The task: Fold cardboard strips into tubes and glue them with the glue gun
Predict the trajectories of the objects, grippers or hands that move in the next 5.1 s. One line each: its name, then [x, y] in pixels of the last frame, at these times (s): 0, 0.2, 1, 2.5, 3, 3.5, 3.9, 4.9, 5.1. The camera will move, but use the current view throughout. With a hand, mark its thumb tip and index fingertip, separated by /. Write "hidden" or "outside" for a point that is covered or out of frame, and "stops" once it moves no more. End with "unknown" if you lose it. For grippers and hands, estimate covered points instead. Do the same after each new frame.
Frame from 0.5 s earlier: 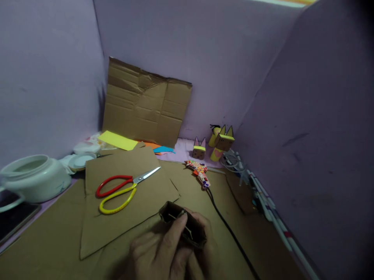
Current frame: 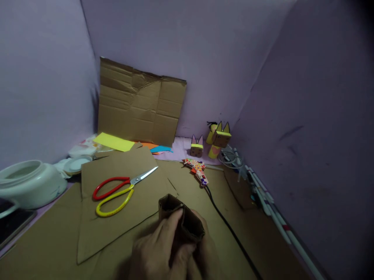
brown cardboard tube: [169, 209] [169, 210] [176, 217] [175, 243] [178, 234] [183, 232] [183, 219] [181, 226] [181, 226]
brown cardboard tube: [192, 227] [192, 231] [197, 225] [193, 236] [197, 234] [201, 232] [202, 225] [199, 227] [200, 228]
left hand: [189, 242]/[183, 212] [190, 244]/[185, 217] [165, 233]/[166, 216] [186, 200]/[190, 190] [177, 207]/[173, 177] [186, 215]/[185, 193] [183, 222]/[185, 194] [180, 223]/[185, 215] [178, 223]/[184, 219]
right hand: [184, 240]/[178, 211] [183, 231]/[176, 216] [182, 236]/[183, 209] [185, 224]/[183, 201] [183, 228]/[184, 203] [184, 239]/[187, 209] [182, 238]/[186, 210] [179, 228]/[185, 210] [179, 227]/[186, 211]

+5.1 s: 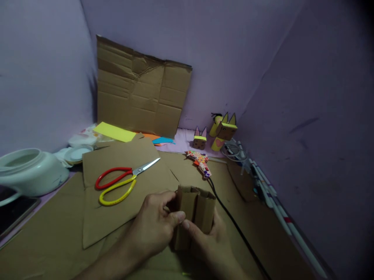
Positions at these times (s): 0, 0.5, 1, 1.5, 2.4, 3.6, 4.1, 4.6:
brown cardboard tube: [185, 216] [183, 230] [182, 230] [179, 229] [201, 205] [170, 215] [173, 211] [172, 210]
brown cardboard tube: [204, 219] [201, 226] [200, 227] [198, 227] [216, 218] [191, 218] [192, 215] [193, 213]
left hand: [182, 214]/[188, 210] [174, 208]/[180, 207] [178, 214]/[169, 222] [178, 224]/[163, 225] [180, 230]/[198, 204] [175, 205]/[178, 196] [176, 218]/[180, 200] [176, 221]/[179, 205]
right hand: [183, 217]/[190, 202] [182, 236]/[185, 209] [181, 234]/[184, 209] [179, 236]/[184, 209] [205, 202]/[204, 196] [191, 225]/[179, 198] unknown

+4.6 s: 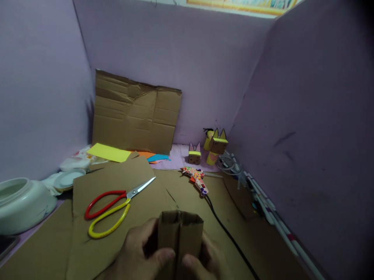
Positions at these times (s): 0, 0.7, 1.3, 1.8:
brown cardboard tube: [168, 240] [168, 233] [169, 234] [172, 224]
brown cardboard tube: [191, 241] [187, 233] [188, 235] [191, 230]
left hand: [172, 253]/[176, 233] [173, 220]/[171, 238] [177, 223]/[170, 239] [174, 229]/[172, 222]
right hand: [186, 262]/[176, 233] [180, 220]/[170, 221] [180, 223]/[172, 221] [187, 225]/[183, 220]

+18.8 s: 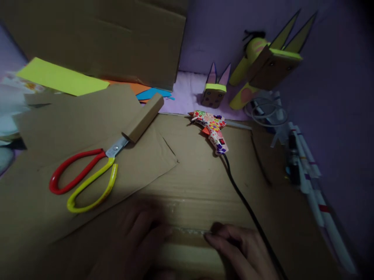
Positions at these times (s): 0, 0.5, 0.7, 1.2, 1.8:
brown cardboard tube: [188, 253] [189, 247] [188, 246] [189, 267] outside
left hand: [167, 262]/[171, 232] [159, 249]/[170, 230] [155, 236]/[170, 231] [165, 270]/[174, 263] outside/[176, 279]

